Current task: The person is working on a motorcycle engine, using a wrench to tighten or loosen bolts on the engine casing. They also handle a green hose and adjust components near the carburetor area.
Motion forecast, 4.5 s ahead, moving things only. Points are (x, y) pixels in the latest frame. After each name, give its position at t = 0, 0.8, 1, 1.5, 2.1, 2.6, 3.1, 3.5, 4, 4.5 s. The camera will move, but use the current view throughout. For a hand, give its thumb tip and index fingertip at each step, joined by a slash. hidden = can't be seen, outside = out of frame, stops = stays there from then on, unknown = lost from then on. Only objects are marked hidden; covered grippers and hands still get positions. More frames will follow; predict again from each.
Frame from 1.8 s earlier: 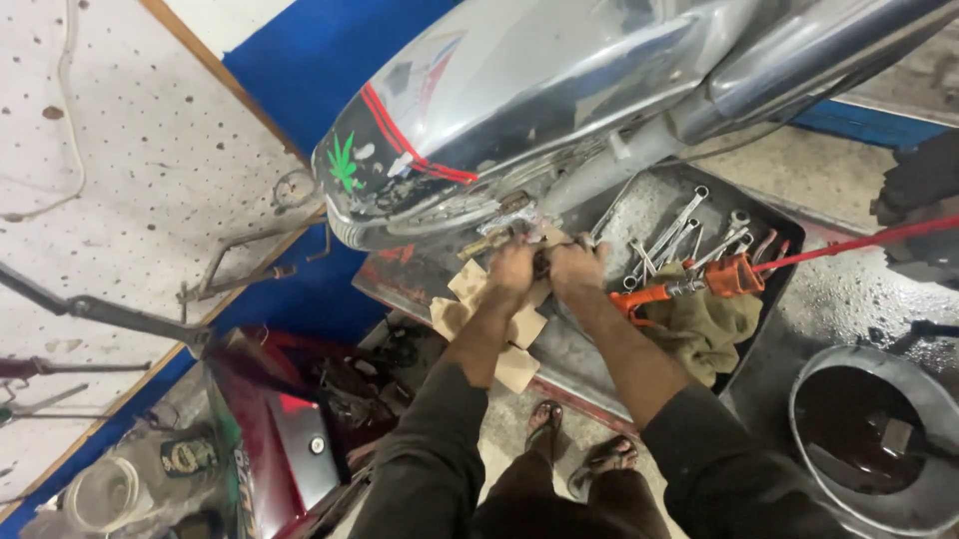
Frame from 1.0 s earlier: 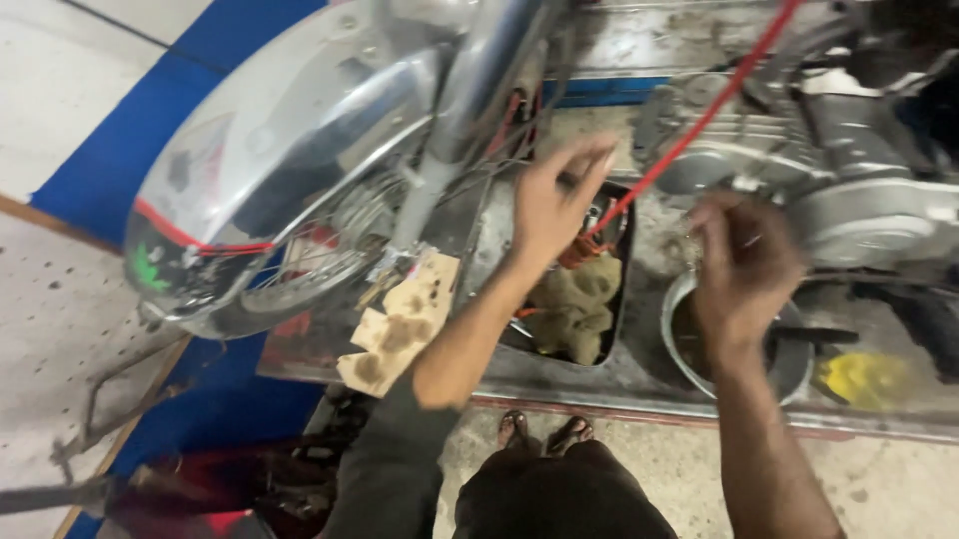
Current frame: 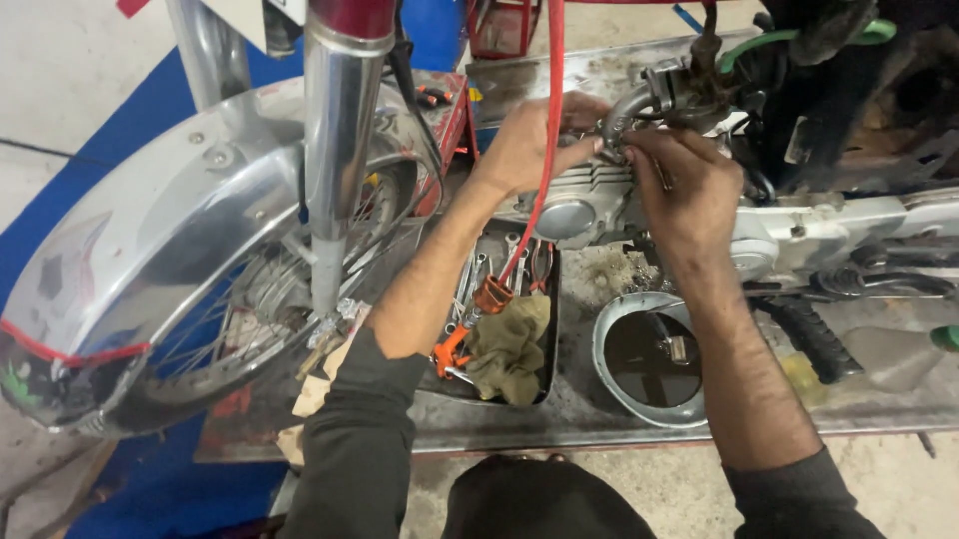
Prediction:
small metal bolt: (620, 148) (626, 144) (620, 148) (609, 146) (597, 144) (605, 141) (595, 143) (598, 144) (610, 145) hidden
left hand: (606, 140)/(612, 116) (620, 162)/(620, 102) (617, 155)/(616, 107) (614, 150)/(614, 97) (599, 116)/(613, 114) (602, 113)/(617, 112) (600, 114)/(600, 123) (600, 113)/(612, 114) (601, 127)/(609, 122) (503, 185)/(498, 169)
right hand: (630, 149)/(633, 132) (615, 151)/(630, 127) (623, 143)/(631, 143) (617, 144)/(632, 155) (586, 145)/(633, 152) (601, 136)/(627, 142) (588, 141)/(624, 142) (588, 145)/(627, 136) (606, 147)/(620, 146) (525, 304)/(533, 291)

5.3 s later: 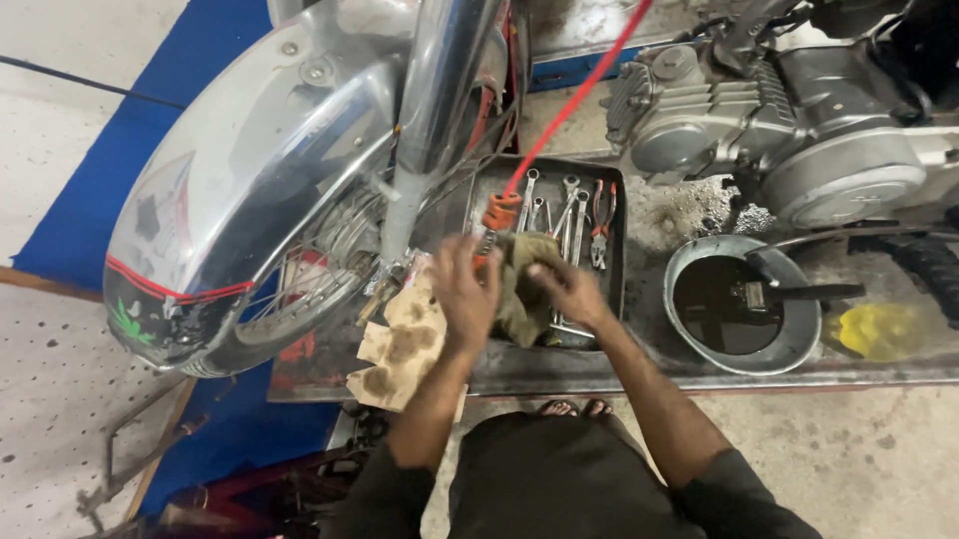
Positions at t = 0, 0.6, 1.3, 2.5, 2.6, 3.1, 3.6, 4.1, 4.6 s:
olive green rag: (524, 284) (528, 278) (526, 244) (613, 286) stops
metal T-handle socket wrench: hidden (596, 254) (572, 294) outside outside outside outside outside outside
left hand: (506, 255)/(485, 244) (536, 313)/(522, 291) (551, 261)/(509, 230) outside outside outside outside outside outside
right hand: (531, 279)/(541, 267) (599, 262)/(625, 249) (608, 330)/(599, 354) (893, 191)/(927, 162) (914, 181)/(943, 154) (842, 68)/(846, 70) (821, 82)/(827, 80) stops

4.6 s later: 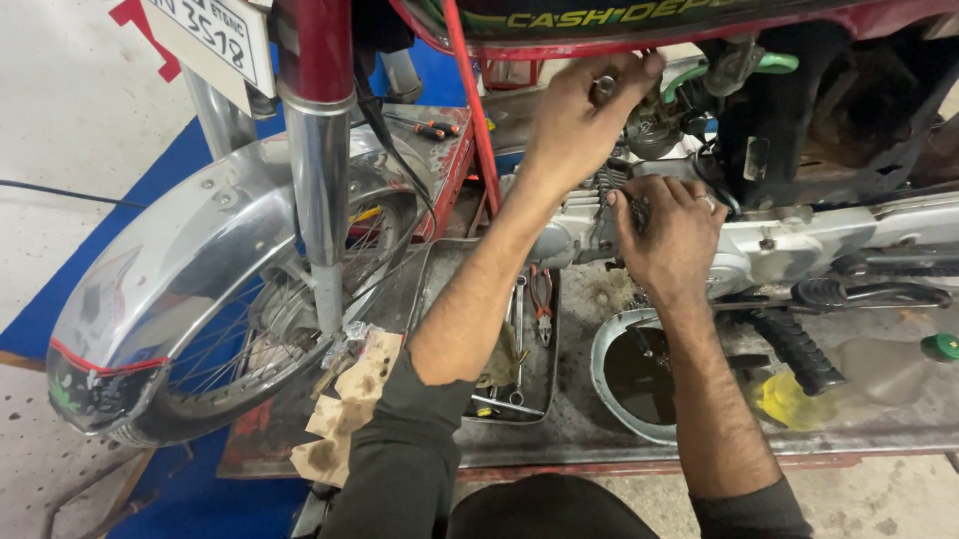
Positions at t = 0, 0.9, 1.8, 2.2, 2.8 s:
metal T-handle socket wrench: (604, 90) (606, 92) (594, 98) (559, 108) (565, 111)
left hand: (631, 81)/(646, 79) (594, 66)/(614, 84) (563, 70)/(580, 77) (513, 60)/(529, 57) (535, 52)/(549, 56)

